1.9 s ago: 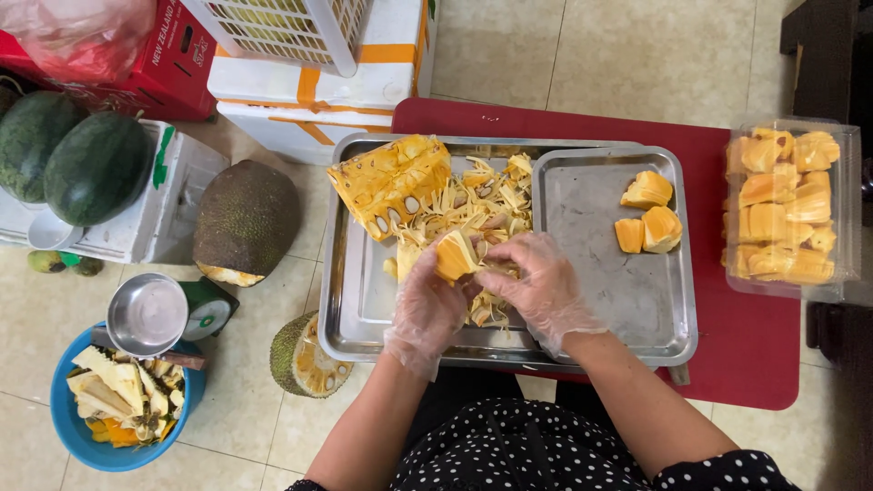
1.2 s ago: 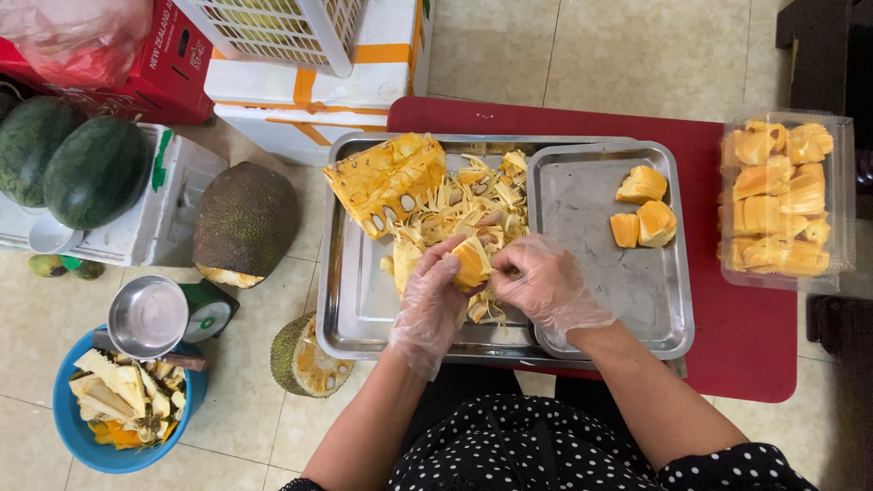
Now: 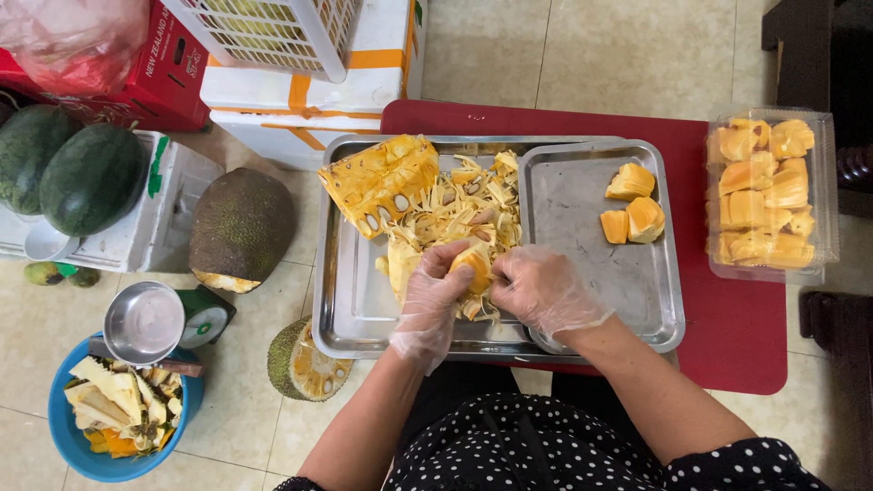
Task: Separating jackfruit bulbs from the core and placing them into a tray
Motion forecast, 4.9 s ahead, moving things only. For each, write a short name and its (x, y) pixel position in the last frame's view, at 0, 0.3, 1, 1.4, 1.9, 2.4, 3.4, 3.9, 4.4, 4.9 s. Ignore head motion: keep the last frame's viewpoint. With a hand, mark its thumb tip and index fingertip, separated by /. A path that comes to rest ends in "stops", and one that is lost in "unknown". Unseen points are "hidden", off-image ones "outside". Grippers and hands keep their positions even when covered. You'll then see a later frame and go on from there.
large yellow jackfruit bulb: (472, 269) (461, 286) (456, 267) (463, 260) (467, 264) (456, 245) (448, 235) (455, 239) (459, 243) (465, 244)
left hand: (474, 265)/(465, 243) (456, 265)/(470, 236) (455, 284)/(410, 201) (470, 285)/(422, 201) (471, 280)/(437, 197) (470, 268)/(408, 196) (434, 250)/(418, 198) (444, 255)/(422, 201) (447, 252)/(432, 203) (468, 256)/(437, 197)
right hand: (485, 279)/(497, 282) (504, 248)/(510, 253) (483, 252)/(484, 250) (477, 253)/(482, 250) (484, 257)/(493, 266) (501, 226)/(506, 231) (474, 237)/(470, 225) (481, 243)/(480, 237) (496, 238)/(491, 237) (485, 240)/(488, 243)

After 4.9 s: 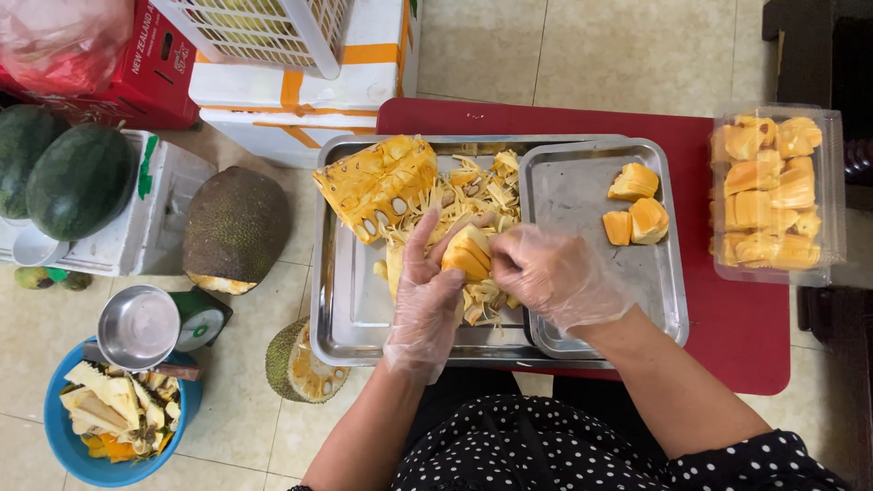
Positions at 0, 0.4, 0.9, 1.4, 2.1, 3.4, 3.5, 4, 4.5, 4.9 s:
large yellow jackfruit bulb: (467, 254) (471, 254) (475, 281) (440, 281) (447, 266) (439, 275) (425, 272) (426, 259) (453, 266) (462, 270)
left hand: (470, 268)/(437, 204) (476, 273)/(435, 213) (456, 278)/(453, 227) (434, 276)/(460, 214) (431, 254)/(436, 219) (425, 260)/(453, 219) (408, 256)/(443, 218) (399, 244)/(446, 212) (498, 299)/(470, 231) (508, 290)/(468, 238)
right hand: (487, 249)/(490, 251) (491, 244)/(494, 251) (496, 218)/(506, 230) (496, 225)/(512, 228) (459, 285)/(466, 271) (511, 225)/(519, 228) (515, 225)/(536, 232) (442, 286)/(448, 251) (484, 270)/(483, 240) (475, 282)/(484, 281)

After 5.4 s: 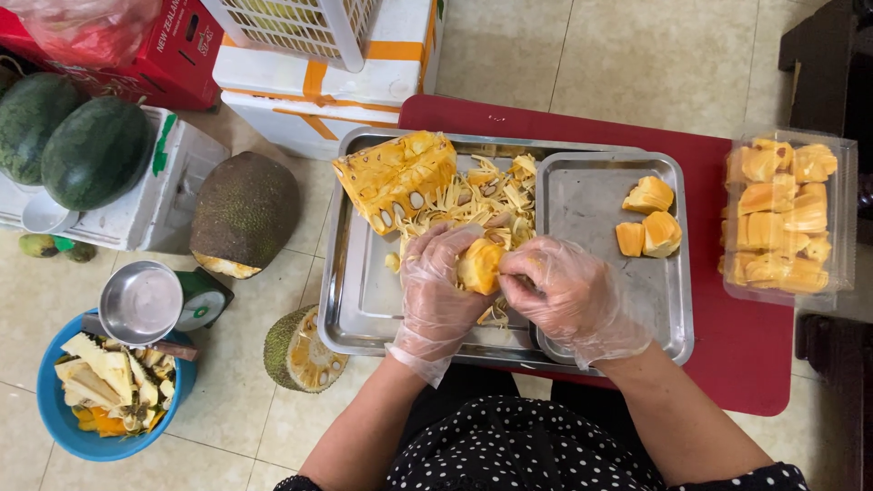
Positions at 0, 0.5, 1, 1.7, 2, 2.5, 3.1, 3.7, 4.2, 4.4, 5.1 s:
large yellow jackfruit bulb: (480, 266) (461, 259) (471, 257) (476, 257) (448, 253) (461, 257) (407, 235) (472, 261) (488, 270) (506, 269) (588, 272)
left hand: (515, 276)/(480, 234) (500, 287)/(465, 226) (516, 283)/(479, 222) (507, 278)/(477, 219) (445, 282)/(470, 224) (463, 271)/(478, 233) (377, 241)/(434, 219) (498, 293)/(466, 233) (510, 294)/(478, 253) (528, 289)/(493, 256) (721, 291)/(648, 277)
right hand: (498, 267)/(502, 276) (530, 240)/(537, 246) (495, 265)/(499, 264) (520, 252)/(519, 263) (522, 243)/(513, 244) (486, 250)/(493, 260) (502, 279)/(508, 281) (492, 305)/(494, 310) (506, 339)/(510, 279) (532, 323)/(528, 302) (557, 356)/(558, 353)

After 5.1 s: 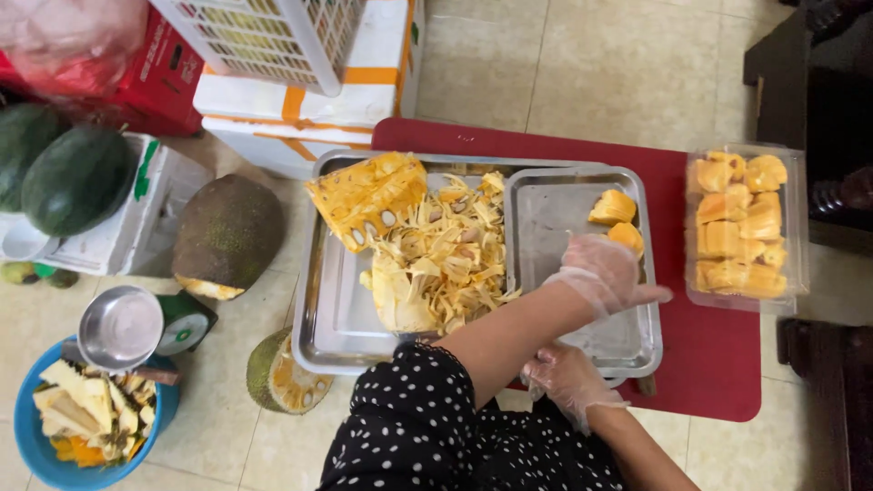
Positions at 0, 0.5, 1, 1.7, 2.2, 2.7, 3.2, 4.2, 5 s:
large yellow jackfruit bulb: (552, 280) (608, 279) stops
small yellow jackfruit bulb: hidden hidden (427, 274) (436, 281) (458, 278) (463, 278) (462, 271) stops
left hand: (674, 296)/(609, 285) (359, 234)/(366, 216) (360, 293)/(358, 277) (429, 286)/(424, 245) (467, 299)/(453, 257) (474, 294)/(460, 252) (480, 286)/(458, 244) (458, 267)/(439, 244) (470, 285)/(448, 247)
right hand: (529, 365)/(531, 363) (472, 290)/(458, 259) (445, 273)/(430, 262) (482, 267)/(481, 258) (473, 283)/(477, 270) (480, 280)/(482, 269) (473, 281)/(481, 259) (474, 280)/(471, 234) (470, 272)/(468, 248)

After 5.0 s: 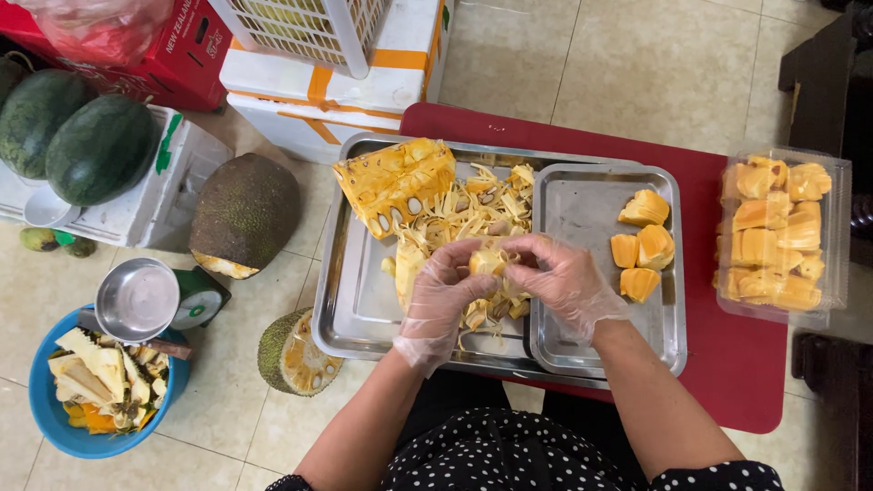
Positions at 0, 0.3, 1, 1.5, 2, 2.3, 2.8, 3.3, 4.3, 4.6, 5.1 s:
small yellow jackfruit bulb: (488, 263) (489, 267) (487, 263) (491, 267) (490, 270) (485, 272) (443, 243) (470, 255) (466, 264) (450, 259) (435, 249)
left hand: (501, 282)/(480, 242) (506, 287)/(487, 242) (495, 275)/(479, 241) (505, 282)/(485, 246) (504, 287)/(485, 253) (484, 272)/(476, 243) (429, 244)/(434, 228) (453, 248)/(457, 231) (475, 278)/(465, 247) (460, 266)/(449, 237) (438, 247)/(424, 227)
right hand: (503, 269)/(502, 244) (504, 274)/(503, 259) (507, 273)/(507, 251) (506, 275)/(506, 259) (513, 275)/(507, 262) (516, 277)/(507, 253) (523, 281)/(510, 272) (483, 272)/(497, 263) (505, 247)/(509, 245) (505, 253)/(503, 251) (513, 266)/(509, 253)

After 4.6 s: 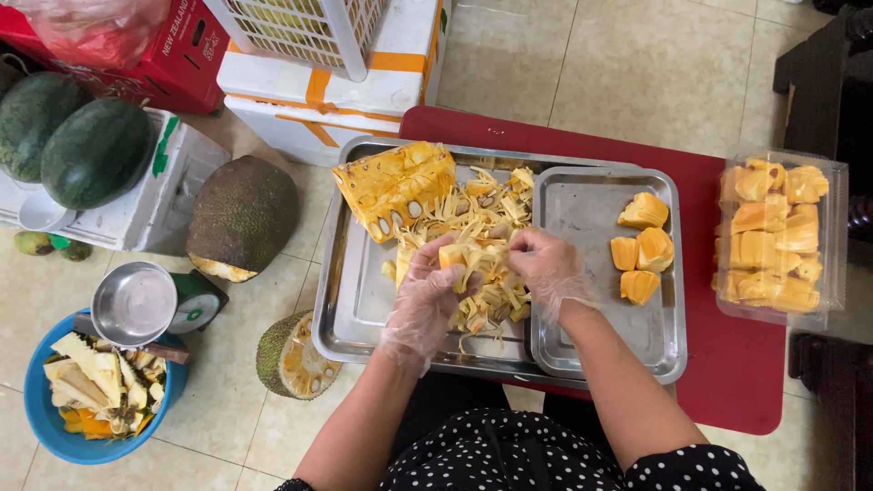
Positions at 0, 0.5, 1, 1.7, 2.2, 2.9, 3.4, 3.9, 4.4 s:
small yellow jackfruit bulb: (453, 262) (437, 252) (457, 248) (471, 275) (465, 270) (464, 254) (468, 255) stops
left hand: (463, 270)/(451, 240) (441, 250)/(426, 230) (471, 262)/(448, 235) (480, 274)/(472, 249) (461, 275)/(454, 215) (452, 254)/(451, 233) (459, 252)/(458, 235) (467, 256)/(461, 236) (477, 257)/(469, 231)
right hand: (507, 256)/(505, 254) (515, 269)/(511, 256) (470, 263)/(479, 253) (499, 247)/(501, 251) (499, 270)/(488, 247) (487, 270)/(477, 254) (489, 268)/(488, 262) (487, 275)/(489, 268) (494, 271)/(498, 274)

